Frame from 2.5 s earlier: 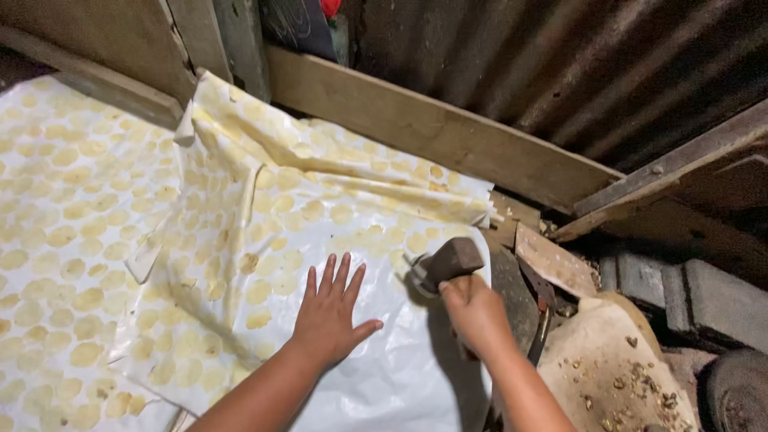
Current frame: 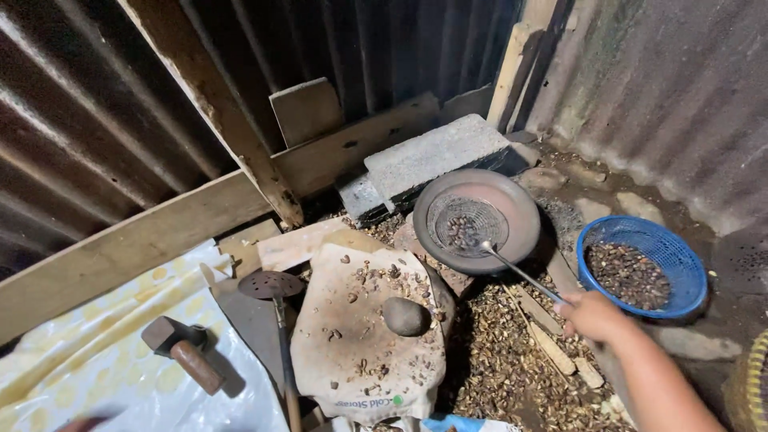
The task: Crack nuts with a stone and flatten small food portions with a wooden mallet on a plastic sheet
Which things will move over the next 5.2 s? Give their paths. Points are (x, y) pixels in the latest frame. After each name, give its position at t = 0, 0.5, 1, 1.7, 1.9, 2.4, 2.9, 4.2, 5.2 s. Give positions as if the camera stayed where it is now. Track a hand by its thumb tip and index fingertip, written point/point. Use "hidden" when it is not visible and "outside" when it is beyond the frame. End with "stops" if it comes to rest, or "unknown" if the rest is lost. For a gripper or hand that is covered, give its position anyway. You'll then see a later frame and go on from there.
round grey stone: (406, 317) (406, 317) (406, 317) (384, 289) (395, 312) (403, 316) (374, 298) (379, 301) (369, 305)
handful of small nuts: (460, 232) (460, 232) (418, 272) (362, 327) hidden hidden hidden hidden hidden
right hand: (559, 308)/(560, 300) (503, 258)/(511, 255) (445, 240)/(449, 225) (380, 299)/(373, 287) (400, 327)/(378, 310) (391, 323)/(391, 296) (361, 302)/(361, 281) (362, 310)/(363, 288) (349, 314)/(353, 291)

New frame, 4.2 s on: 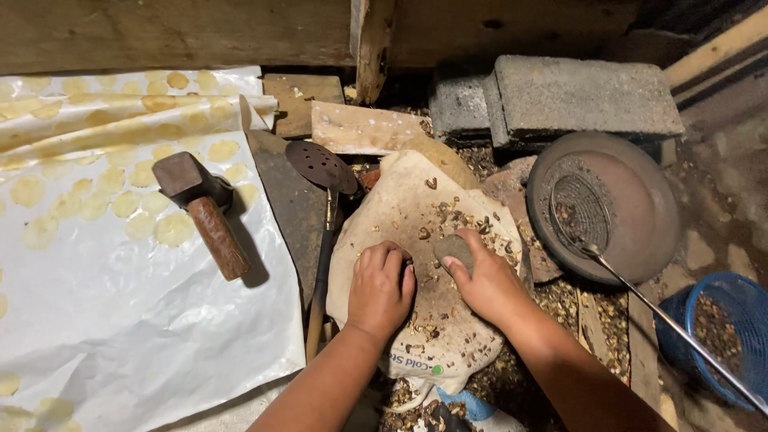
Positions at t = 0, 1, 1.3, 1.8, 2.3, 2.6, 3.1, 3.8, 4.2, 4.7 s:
round grey stone: (454, 253) (446, 254) (445, 271) (441, 262) (422, 265) (428, 258) (417, 266) (436, 255) (430, 261) (406, 269)
left hand: (411, 270)/(406, 263) (406, 269)/(406, 256) (420, 268)/(414, 261) (405, 269)/(403, 255) (400, 276)/(396, 257) (399, 269)/(398, 258) (392, 285)/(385, 260) (412, 275)/(404, 258) (389, 267)/(387, 259) (381, 280)/(384, 260)
right hand: (445, 263)/(452, 234) (435, 265)/(443, 235) (445, 283)/(443, 252) (436, 271)/(446, 247) (426, 271)/(415, 244) (427, 270)/(427, 239) (421, 277)/(413, 241) (434, 271)/(433, 238) (424, 275)/(427, 243) (409, 285)/(406, 256)

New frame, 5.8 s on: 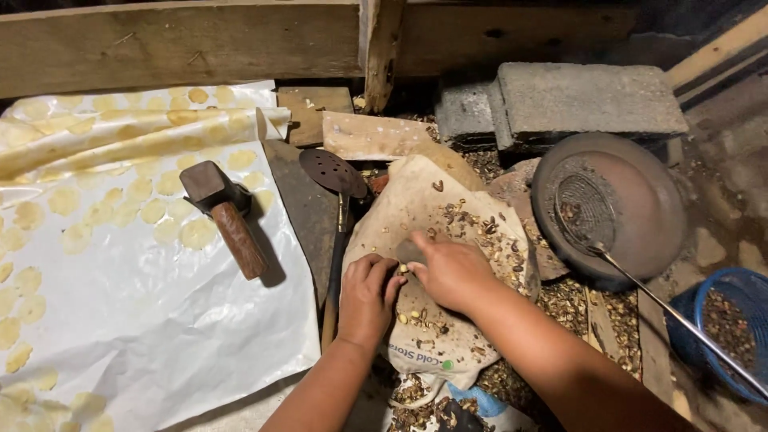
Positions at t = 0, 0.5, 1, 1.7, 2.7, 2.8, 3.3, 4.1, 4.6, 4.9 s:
round grey stone: (413, 253) (446, 261) (440, 252) (419, 255) (472, 243) stops
left hand: (404, 278)/(395, 263) (410, 268)/(407, 261) (392, 277)/(399, 260) (405, 271)/(393, 248) outside outside outside (405, 314)/(401, 307) (404, 303)/(408, 288) (430, 288)/(438, 274)
right hand: (415, 267)/(414, 242) (449, 279)/(446, 246) (441, 263)/(441, 233) (417, 269)/(421, 236) (484, 261)/(484, 232) (498, 256)/(496, 234) (464, 296)/(458, 289) (474, 297)/(467, 286) (470, 294)/(464, 284) (458, 293)/(450, 287)

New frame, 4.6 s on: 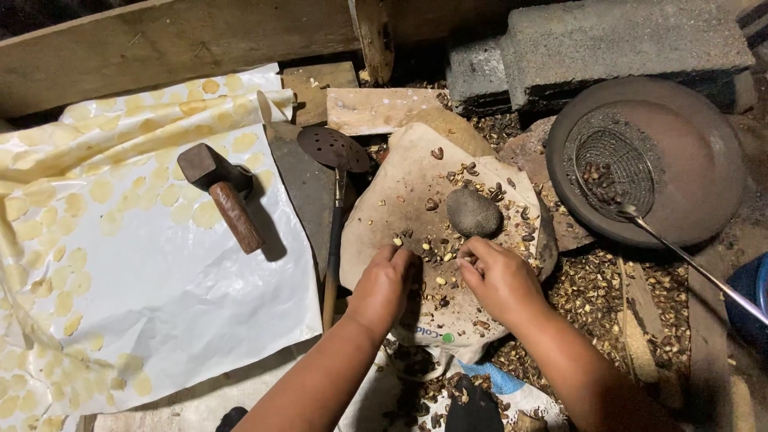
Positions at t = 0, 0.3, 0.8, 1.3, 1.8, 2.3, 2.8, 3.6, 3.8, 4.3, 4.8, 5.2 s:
handful of small nuts: (426, 250) (412, 260) (389, 278) (367, 294) (368, 288) (393, 277) (447, 289) (534, 308) (554, 329) (545, 362) (480, 401) (469, 394)
left hand: (404, 275)/(407, 260) (425, 259)/(434, 245) (380, 265)/(393, 264) (366, 282)/(379, 293) (355, 265)/(382, 261) (390, 260)/(398, 259) (430, 309)/(448, 303) (389, 351)/(399, 335) (395, 348)/(397, 335) (460, 388)/(457, 394) (488, 383)/(503, 381) (483, 364)/(500, 372)
right hand: (469, 265)/(463, 254) (459, 264)/(452, 259) (440, 285)/(440, 277) (415, 271)/(410, 264) (418, 256)/(411, 246) (446, 250)/(442, 242) (452, 281)/(433, 290) (519, 314)/(512, 317) (536, 344)/(535, 342) (535, 368)/(528, 358) (520, 364)/(523, 360) (533, 363)/(526, 349)

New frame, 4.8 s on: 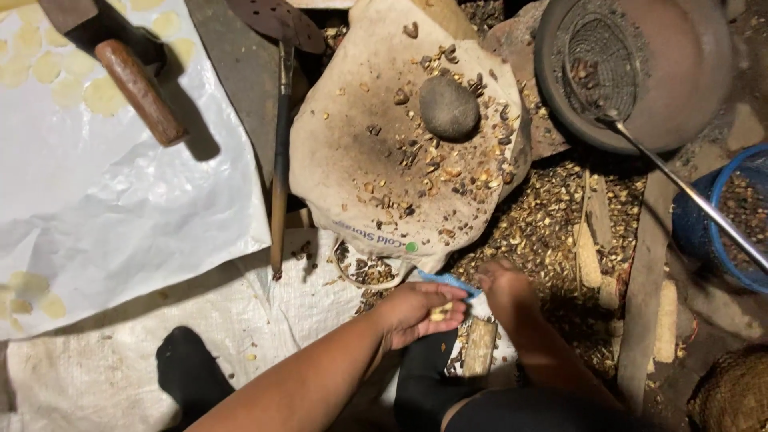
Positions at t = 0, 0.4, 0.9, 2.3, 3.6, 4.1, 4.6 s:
block-headed mallet with wooden handle: (112, 54) (112, 54) (112, 54) (87, 12) outside outside outside
handful of small nuts: (439, 312) (429, 306) (425, 281) hidden hidden hidden hidden
left hand: (448, 295)/(463, 293) (445, 277)/(461, 285) (428, 252)/(455, 259) (3, 119)/(8, 109) (5, 120)/(4, 113) outside outside
right hand: (476, 279)/(479, 275) (490, 277)/(484, 265) (504, 273)/(504, 269) (92, 49)/(141, 32) outside outside outside/(13, 116)

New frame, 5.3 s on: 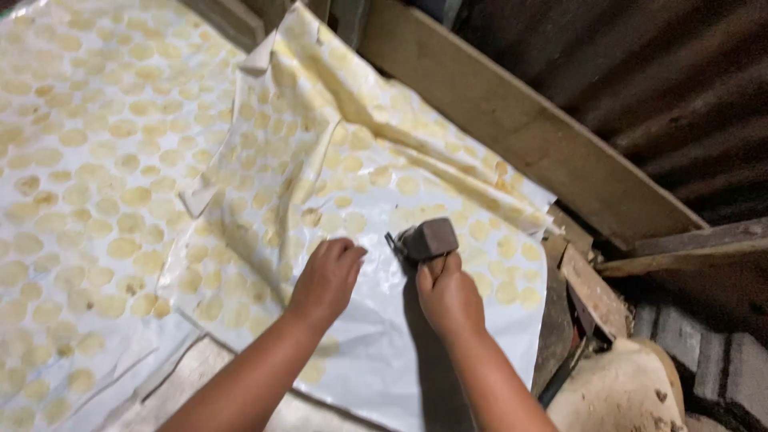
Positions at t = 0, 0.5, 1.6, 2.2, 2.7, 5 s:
block-headed mallet with wooden handle: (428, 246) (437, 227) (412, 242) (383, 268) (509, 227) hidden
left hand: (360, 263)/(364, 253) (373, 253)/(373, 236) (343, 267)/(348, 261) (336, 288)/(333, 274) (353, 277)/(354, 266) outside
right hand: (424, 270)/(445, 270) (422, 265)/(442, 271) (405, 268)/(426, 274) (382, 298)/(404, 295) (455, 265)/(459, 266) outside

